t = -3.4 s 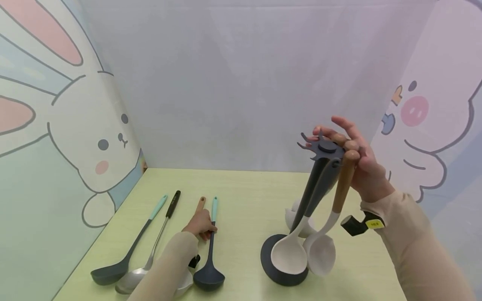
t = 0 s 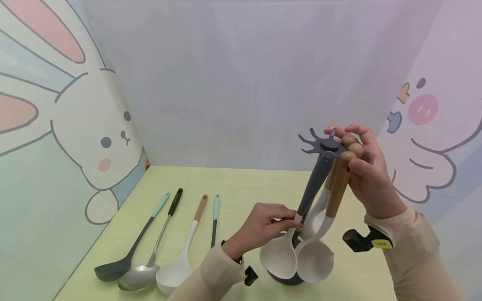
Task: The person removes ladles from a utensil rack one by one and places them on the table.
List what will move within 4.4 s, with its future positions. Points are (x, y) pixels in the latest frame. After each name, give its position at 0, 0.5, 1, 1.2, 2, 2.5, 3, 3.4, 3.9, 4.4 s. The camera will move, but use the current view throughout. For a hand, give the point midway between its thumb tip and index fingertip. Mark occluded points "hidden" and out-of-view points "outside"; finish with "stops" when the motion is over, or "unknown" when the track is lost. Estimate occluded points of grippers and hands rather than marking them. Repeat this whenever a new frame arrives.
white ladle with grey handle: (297, 218) (297, 222) (294, 224) (293, 225) (276, 215) (258, 207) (251, 210) (247, 217) (244, 224) (241, 232)
left hand: (302, 227) (301, 231) (298, 234) (297, 236) (279, 224) (262, 210) (254, 210) (250, 216) (247, 225) (243, 233)

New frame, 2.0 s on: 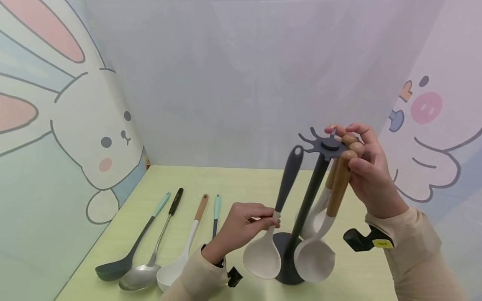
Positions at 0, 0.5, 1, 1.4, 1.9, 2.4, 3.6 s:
white ladle with grey handle: (276, 216) (258, 208) (251, 210) (248, 217) (245, 224) (241, 232) (237, 236)
left hand: (280, 225) (263, 210) (254, 209) (251, 216) (247, 224) (244, 233) (239, 238)
right hand: (351, 142) (352, 141) (350, 141) (351, 142) (351, 142) (351, 142) (342, 130)

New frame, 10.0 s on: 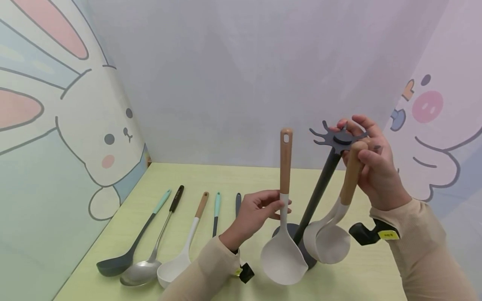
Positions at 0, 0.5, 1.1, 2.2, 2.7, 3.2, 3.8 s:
large white spouted ladle with wooden handle: (284, 207) (276, 209) (271, 216) (268, 227) (269, 230) stops
left hand: (289, 202) (280, 199) (274, 202) (271, 214) (271, 217) (271, 221) (272, 225)

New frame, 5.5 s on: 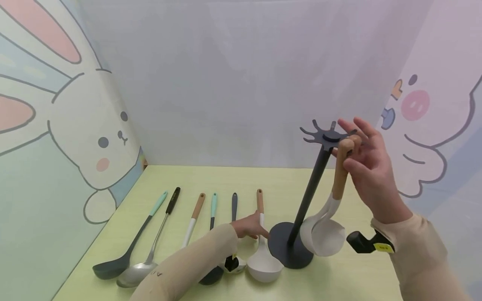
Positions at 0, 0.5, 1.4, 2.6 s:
left hand: (269, 228) (271, 202) (306, 133) unknown
right hand: (353, 136) (364, 165) (338, 197) unknown

